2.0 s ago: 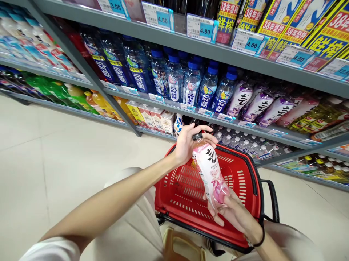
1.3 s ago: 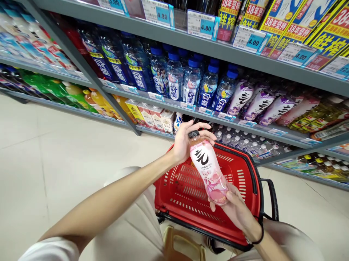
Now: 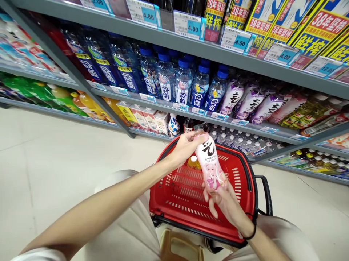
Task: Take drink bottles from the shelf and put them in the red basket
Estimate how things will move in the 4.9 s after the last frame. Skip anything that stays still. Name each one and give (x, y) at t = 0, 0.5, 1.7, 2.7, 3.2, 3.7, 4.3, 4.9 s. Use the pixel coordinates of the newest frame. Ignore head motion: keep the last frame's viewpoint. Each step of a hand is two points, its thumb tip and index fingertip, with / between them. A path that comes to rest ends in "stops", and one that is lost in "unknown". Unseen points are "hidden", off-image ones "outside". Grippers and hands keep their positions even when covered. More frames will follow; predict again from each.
left hand: (209, 136)/(207, 136) (211, 140)/(214, 134) (211, 142)/(214, 135) (211, 141)/(213, 138) (207, 135)/(211, 135) (206, 135)/(213, 134) (200, 128)/(210, 132) (200, 133)/(213, 139)
right hand: (216, 184)/(210, 176) (215, 184)/(210, 180) (222, 180)/(212, 174) (205, 195)/(213, 172) (214, 192)/(207, 175) (212, 191)/(210, 176) (214, 184)/(215, 167) (205, 188)/(213, 168)

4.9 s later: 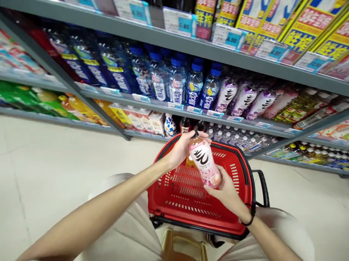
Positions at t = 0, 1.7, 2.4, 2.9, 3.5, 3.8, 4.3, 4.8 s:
pink-label drink bottle with black cap: (204, 161) (218, 168) stops
pink-label drink bottle with black cap: (280, 104) (280, 104) (282, 100) (277, 102) (331, 149) (244, 169) (211, 163) (205, 158)
left hand: (195, 132)/(208, 137) (227, 168)/(225, 164) (284, 109)/(291, 99) (282, 105)/(282, 102) (316, 151)/(314, 123) (236, 169)/(240, 140) (212, 151)/(211, 131) (209, 153)/(210, 136)
right hand: (204, 185)/(210, 166) (236, 171)/(238, 170) (227, 173)/(229, 171) (224, 175)/(224, 171) (253, 146)/(240, 150) (246, 161)/(228, 179) (224, 164)/(207, 171) (208, 179)/(207, 169)

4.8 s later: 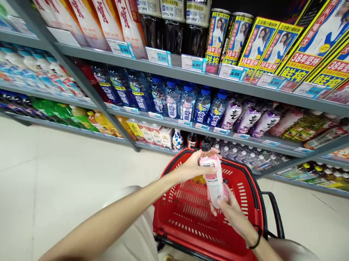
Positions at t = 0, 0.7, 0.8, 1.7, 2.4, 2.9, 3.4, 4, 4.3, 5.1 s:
pink-label drink bottle with black cap: (213, 176) (215, 180) (212, 180) (213, 185) (213, 179) (210, 175) (211, 179) (212, 176) (213, 178) (211, 179)
left hand: (217, 172)/(218, 154) (218, 169)/(218, 155) (219, 170)/(218, 157) (216, 166)/(216, 155) (214, 160)/(213, 158) (212, 155)/(216, 148) (210, 161)/(213, 156) (213, 158)/(215, 152) (213, 162)/(214, 158) (213, 163)/(215, 156)
right hand: (215, 198)/(215, 187) (218, 201)/(213, 190) (217, 201)/(213, 186) (224, 199)/(210, 205) (218, 205)/(220, 186) (217, 200)/(214, 189) (214, 205)/(215, 188) (218, 200)/(222, 183) (213, 203)/(223, 184) (221, 199)/(215, 185)

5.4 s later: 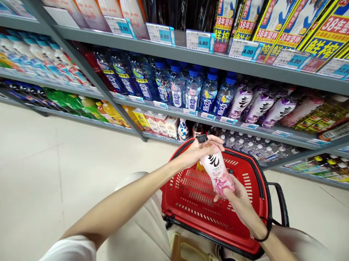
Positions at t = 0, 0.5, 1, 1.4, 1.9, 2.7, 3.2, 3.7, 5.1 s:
pink-label drink bottle with black cap: (216, 167) (214, 177) (214, 173) (213, 169) (212, 174) (212, 174) (214, 172) (212, 173) (212, 173)
left hand: (220, 150)/(222, 144) (217, 147)/(215, 152) (216, 144)/(216, 147) (219, 148)/(217, 148) (215, 150)/(216, 148) (203, 129)/(215, 144) (203, 129)/(215, 146) (200, 128)/(213, 145) (199, 128)/(211, 145)
right hand: (222, 188)/(221, 176) (225, 189)/(214, 185) (222, 196)/(219, 180) (214, 193)/(219, 176) (224, 200)/(214, 180) (227, 193)/(216, 177) (225, 196)/(217, 181) (227, 198)/(219, 184) (222, 200)/(218, 181)

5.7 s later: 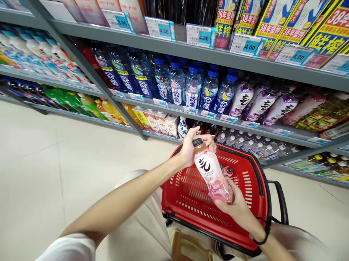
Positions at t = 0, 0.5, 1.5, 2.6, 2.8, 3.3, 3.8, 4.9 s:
left hand: (201, 126)/(205, 145) (198, 124)/(205, 143) (199, 124)/(206, 145) (192, 120)/(209, 133) (192, 121)/(211, 133) (193, 121)/(212, 133) (192, 121)/(211, 133) (210, 176)/(215, 169)
right hand: (214, 200)/(217, 182) (224, 194)/(220, 178) (212, 198)/(219, 177) (226, 188)/(213, 186) (222, 194)/(215, 181) (229, 184)/(213, 188) (222, 196)/(217, 179) (220, 191)/(221, 176)

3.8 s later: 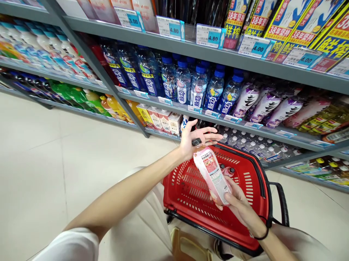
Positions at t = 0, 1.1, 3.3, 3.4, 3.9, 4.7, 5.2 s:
pink-label drink bottle with black cap: (213, 173) (218, 175) hidden hidden hidden (193, 162) (193, 162)
pink-label drink bottle with black cap: (306, 112) (306, 112) (305, 111) (306, 112) (342, 131) (254, 178) (237, 160)
left hand: (198, 119)/(216, 132) (213, 175)/(218, 168) (204, 169)/(200, 168) (205, 168)/(200, 167) (207, 170)/(203, 168) (247, 178)/(238, 153) (236, 169)/(231, 144)
right hand: (225, 194)/(220, 177) (222, 191)/(223, 175) (304, 108)/(309, 114) (299, 110)/(312, 114) (321, 130)/(344, 135) (243, 176)/(225, 174) (243, 182)/(222, 194)

